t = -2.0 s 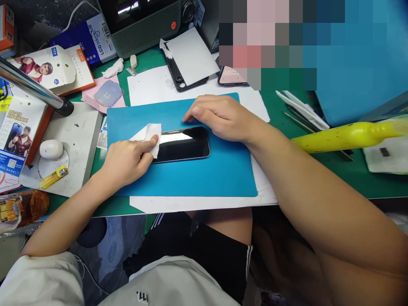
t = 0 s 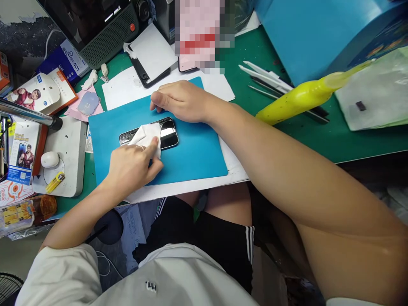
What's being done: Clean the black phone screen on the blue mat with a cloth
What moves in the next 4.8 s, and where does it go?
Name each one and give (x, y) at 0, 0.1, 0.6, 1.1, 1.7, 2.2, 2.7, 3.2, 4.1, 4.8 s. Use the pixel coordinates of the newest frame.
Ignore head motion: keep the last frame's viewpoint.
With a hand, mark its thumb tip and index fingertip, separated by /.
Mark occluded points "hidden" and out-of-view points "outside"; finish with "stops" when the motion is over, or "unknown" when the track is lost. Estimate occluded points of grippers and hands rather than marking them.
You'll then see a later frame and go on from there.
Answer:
white cleaning cloth: (148, 136) (148, 136) (156, 125) (122, 139) (116, 151) (114, 142) (112, 145) (119, 147) (116, 148) (118, 156)
left hand: (154, 156)/(156, 141) (154, 156)/(155, 141) (162, 144)/(162, 130) (126, 155)/(129, 141) (124, 167)/(128, 154) (127, 157)/(127, 140) (133, 161)/(128, 145) (132, 162)/(133, 151) (137, 162)/(124, 147) (133, 161)/(125, 136)
right hand: (143, 97)/(154, 116) (144, 97)/(155, 116) (145, 95)/(156, 117) (146, 111)/(154, 119) (144, 132)/(155, 132) (142, 132)/(157, 130) (157, 132)/(155, 130) (159, 128)/(154, 132) (151, 124)/(155, 133) (119, 143)/(124, 147)

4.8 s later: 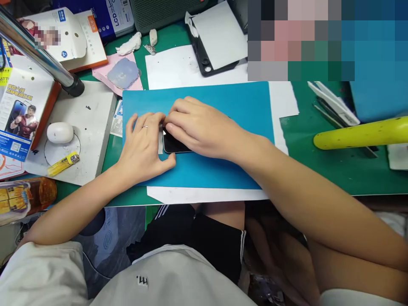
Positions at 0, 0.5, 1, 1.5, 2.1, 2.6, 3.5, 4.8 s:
clear black-edged glass screen protector: (178, 144) (178, 144) (178, 144) (178, 144) (178, 144) (178, 144) (186, 141) (206, 108)
left hand: (167, 152)/(168, 119) (169, 151)/(168, 118) (174, 150)/(171, 110) (176, 151)/(173, 107) (190, 156)/(178, 104) (189, 155)/(175, 98) (190, 155)/(178, 99) (172, 110)/(168, 124)
right hand: (167, 126)/(161, 133) (164, 122)/(164, 132) (165, 109)/(161, 123) (168, 108)/(163, 122) (176, 99)/(169, 117) (173, 115)/(165, 127) (171, 114)/(163, 121) (291, 72)/(237, 97)

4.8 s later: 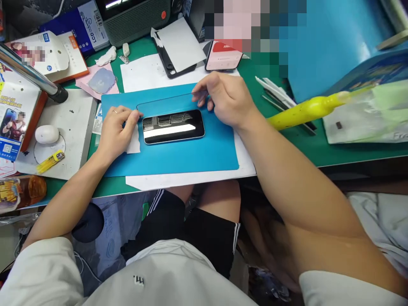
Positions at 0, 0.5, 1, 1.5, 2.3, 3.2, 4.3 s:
white cleaning cloth: (133, 141) (133, 141) (133, 141) (133, 134) (148, 137) (145, 138) hidden
left hand: (140, 109)/(143, 122) (143, 112)/(145, 122) (138, 127)/(141, 116) (134, 128)/(132, 131) (142, 131)/(151, 124) (149, 163)/(156, 131) unknown
right hand: (211, 74)/(193, 96) (204, 83)/(198, 97) (212, 75)/(192, 78) unknown

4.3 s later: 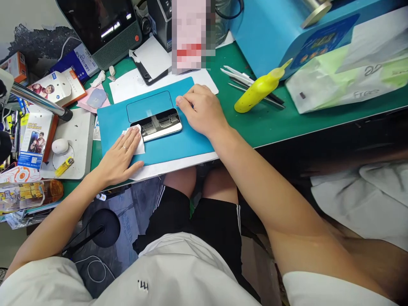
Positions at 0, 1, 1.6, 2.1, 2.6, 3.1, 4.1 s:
white cleaning cloth: hidden (138, 142) (137, 144) (149, 138) (148, 138) (148, 140) (161, 129)

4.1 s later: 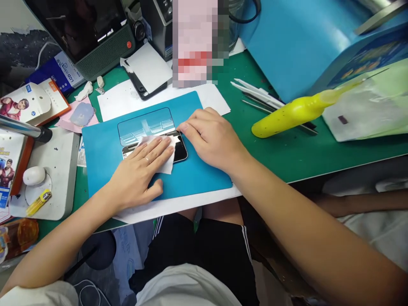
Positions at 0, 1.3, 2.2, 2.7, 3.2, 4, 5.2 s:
white cleaning cloth: (161, 154) (169, 152) (158, 162) (145, 173) (136, 161) (152, 147) (129, 171)
left hand: (159, 178)/(176, 148) (181, 181)/(187, 145) (183, 185)/(171, 153) (170, 179)/(153, 160) (161, 167)/(142, 149) (195, 180)/(168, 135) (154, 205)/(145, 162)
right hand: (180, 124)/(180, 138) (186, 122)/(174, 124) (185, 123)/(175, 126) (183, 126)/(175, 129) stops

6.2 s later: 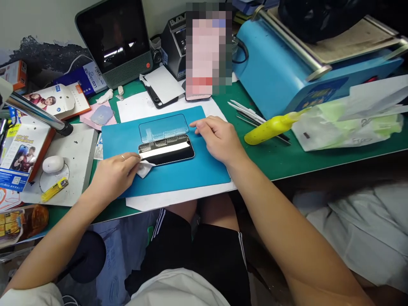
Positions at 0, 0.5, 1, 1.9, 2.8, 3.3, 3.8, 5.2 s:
white cleaning cloth: (145, 167) (147, 151) (145, 158) (143, 151) (161, 151) (169, 148) (192, 140) hidden
left hand: (136, 162)/(138, 164) (142, 148)/(141, 144) (144, 159)/(140, 162) (141, 147)/(136, 155) (159, 160)/(163, 158) (166, 169)/(173, 156) (191, 170)/(194, 144) (127, 139)/(135, 132)
right hand: (196, 120)/(189, 132) (195, 122)/(190, 133) (195, 123)/(191, 135) (195, 123)/(193, 137) (190, 127)/(188, 140) (187, 128)/(187, 141) (218, 112)/(193, 127) (188, 116)/(177, 107)

